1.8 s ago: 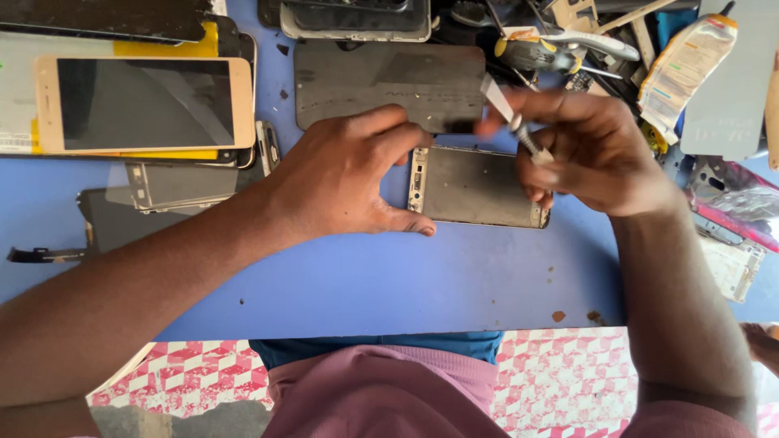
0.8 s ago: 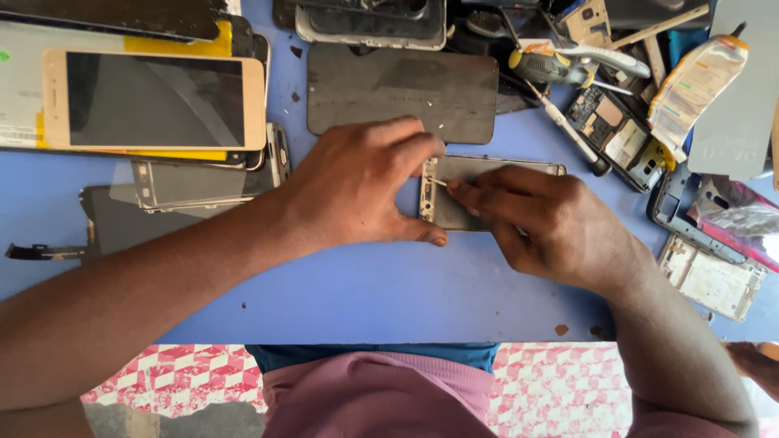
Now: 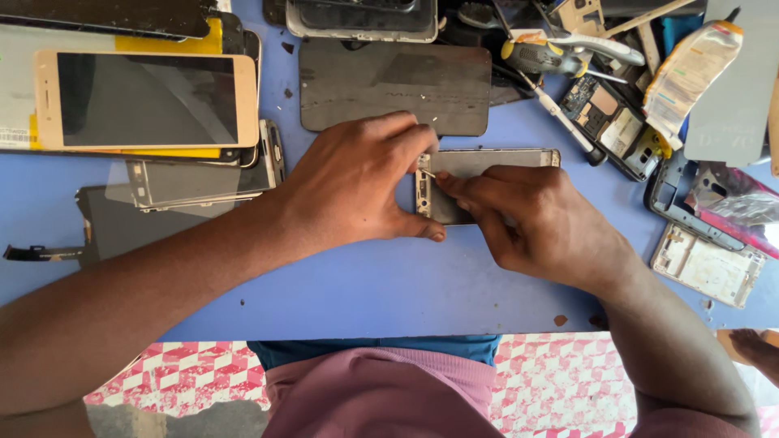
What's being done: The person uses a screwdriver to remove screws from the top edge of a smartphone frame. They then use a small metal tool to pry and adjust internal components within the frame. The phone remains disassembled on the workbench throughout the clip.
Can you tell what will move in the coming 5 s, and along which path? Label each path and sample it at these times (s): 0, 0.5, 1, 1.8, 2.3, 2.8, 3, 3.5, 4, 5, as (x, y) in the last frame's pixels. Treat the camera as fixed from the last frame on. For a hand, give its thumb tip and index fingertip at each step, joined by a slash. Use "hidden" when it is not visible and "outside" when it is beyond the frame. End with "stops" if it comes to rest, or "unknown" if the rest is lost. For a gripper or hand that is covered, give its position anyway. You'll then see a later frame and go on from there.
smartphone frame with dark gray panel: (487, 184) (479, 198) (476, 205) (510, 223) (527, 215) (512, 182) (508, 183) (491, 178) (493, 185) (497, 185)
black and white flat-blade screwdriver: (477, 207) (517, 199) (571, 128) (573, 163) (569, 146) (629, 117) (605, 139) (486, 189) (478, 209) (475, 216)
left hand: (438, 241)/(427, 152) (423, 238)/(430, 149) (419, 255)/(422, 150) (414, 243)/(433, 143) (409, 271)/(446, 164) (426, 234)/(446, 137) (424, 233)/(439, 136) (425, 239)/(437, 140) (428, 245)/(435, 161) (434, 247)/(437, 165)
right hand: (472, 212)/(447, 188) (491, 197)/(469, 177) (532, 146)/(543, 116) (635, 212)/(550, 160) (637, 183)/(555, 149) (567, 135)/(595, 96) (558, 154)/(577, 92) (493, 197)/(458, 186) (488, 222)/(453, 206) (484, 225)/(460, 208)

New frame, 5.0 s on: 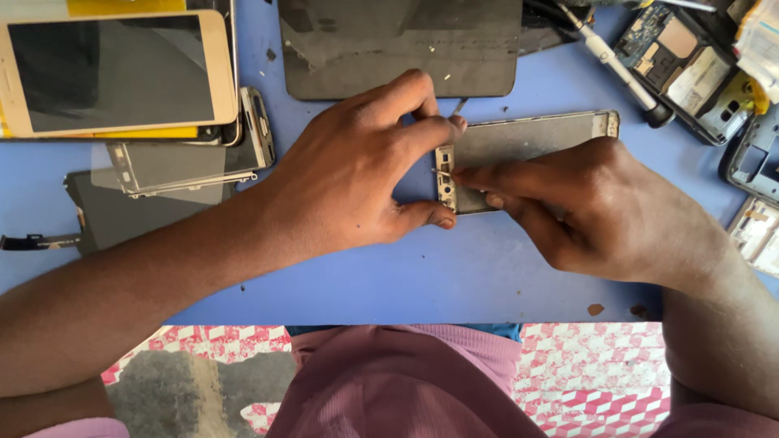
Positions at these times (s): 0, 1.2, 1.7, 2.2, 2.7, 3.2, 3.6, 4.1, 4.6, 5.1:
black and white flat-blade screwdriver: (499, 195) (535, 210) (536, 195) (540, 199) (542, 196) (542, 209) (544, 209) (545, 196) (546, 212) (547, 199)
left hand: (449, 230)/(453, 134) (447, 225)/(461, 139) (449, 228)/(461, 133) (445, 224)/(462, 136) (444, 222)/(459, 138) (444, 229)/(462, 144) (446, 232)/(471, 133) stops
right hand: (510, 205)/(482, 185) (512, 235)/(482, 218) (512, 211)/(491, 196) (513, 222)/(487, 205) (514, 220)/(484, 203) (502, 241)/(472, 228) (516, 234)/(473, 219) (514, 218)/(486, 201) (512, 236)/(483, 224) (530, 214)/(500, 205)

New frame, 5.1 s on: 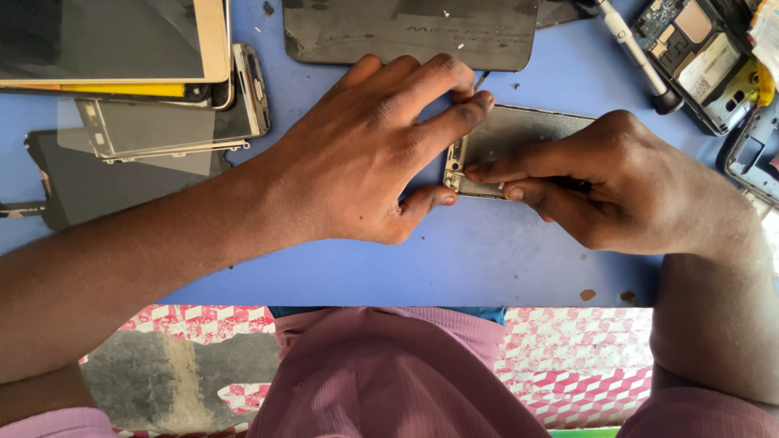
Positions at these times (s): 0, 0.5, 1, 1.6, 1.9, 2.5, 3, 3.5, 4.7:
black and white flat-blade screwdriver: (548, 184) (547, 179) (547, 186) (548, 186) (549, 192) (551, 177) (551, 184) (552, 181) (553, 167)
right hand: (530, 199)/(500, 188) (525, 193)/(497, 178) (522, 206)/(498, 193) (532, 204)/(490, 191) (515, 218)/(482, 207) (520, 199)/(484, 179) (516, 207)/(477, 186) (518, 204)/(484, 188) (525, 192)/(492, 171)

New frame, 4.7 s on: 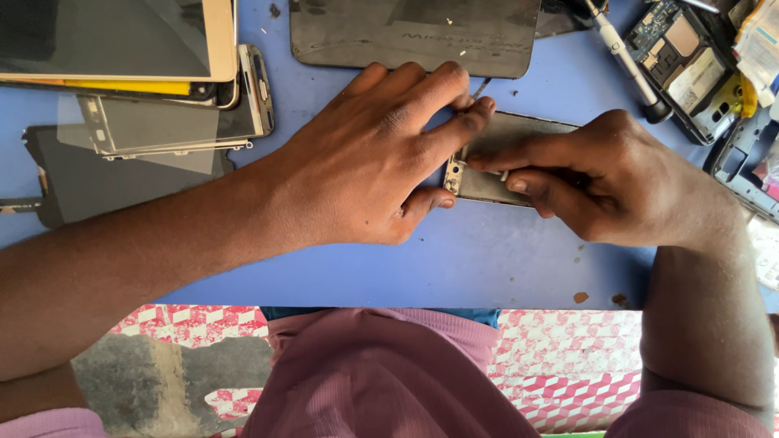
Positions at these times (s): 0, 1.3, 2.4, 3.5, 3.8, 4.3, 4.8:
black and white flat-blade screwdriver: (548, 174) (547, 190) (554, 195) (553, 187) (554, 182) (549, 185) (551, 188)
right hand: (520, 198)/(488, 176) (534, 199)/(498, 187) (537, 201)/(498, 185) (541, 202)/(498, 187) (531, 196)/(489, 182) (519, 197)/(485, 176) (510, 206)/(477, 189)

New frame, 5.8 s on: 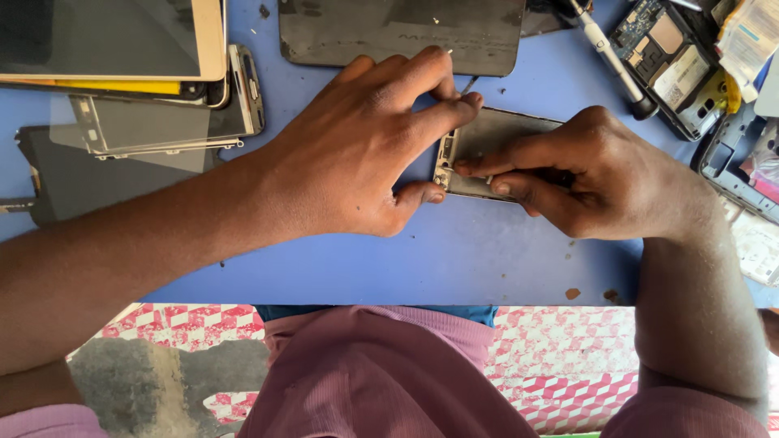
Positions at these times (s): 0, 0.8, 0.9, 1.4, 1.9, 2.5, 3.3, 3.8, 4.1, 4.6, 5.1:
smartphone frame with dark gray panel: (520, 152) (520, 151) (519, 153) (515, 164) (506, 178) (501, 185) stops
black and white flat-blade screwdriver: (540, 176) (540, 185) (540, 186) (555, 163) (630, 137) (562, 169) (567, 156) (563, 158) (563, 162) (564, 157) (558, 160)
left hand: (432, 199)/(464, 115) (430, 197)/(465, 113) (429, 197)/(465, 113) (429, 196)/(469, 108) (433, 217)/(491, 99) (434, 205)/(478, 110) (442, 208)/(477, 118) stops
right hand: (511, 195)/(477, 178) (514, 203)/(477, 186) (516, 207)/(474, 192) (529, 175)/(503, 157) (583, 141)/(543, 140) (499, 183)/(488, 163) (487, 179)/(487, 164) (488, 182)/(488, 167) (487, 189)/(491, 174) (486, 181)/(493, 165) (484, 187)/(488, 172)

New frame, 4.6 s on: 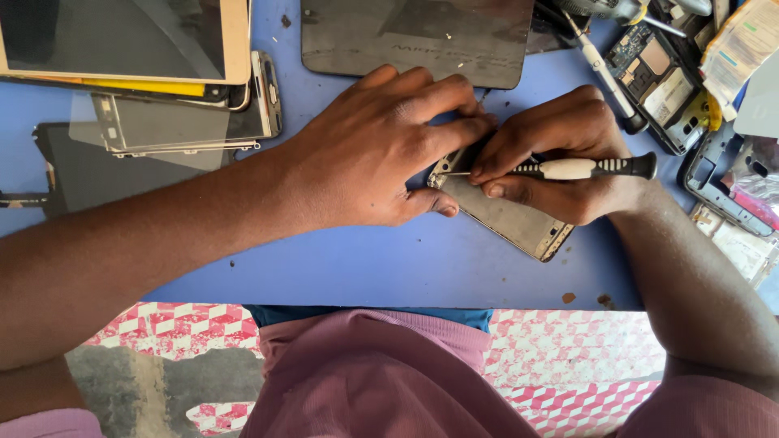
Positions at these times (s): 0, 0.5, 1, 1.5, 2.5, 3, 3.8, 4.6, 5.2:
left hand: (444, 217)/(483, 133) (445, 217)/(481, 135) (443, 218)/(479, 139) (443, 218)/(471, 144) (443, 216)/(482, 134) stops

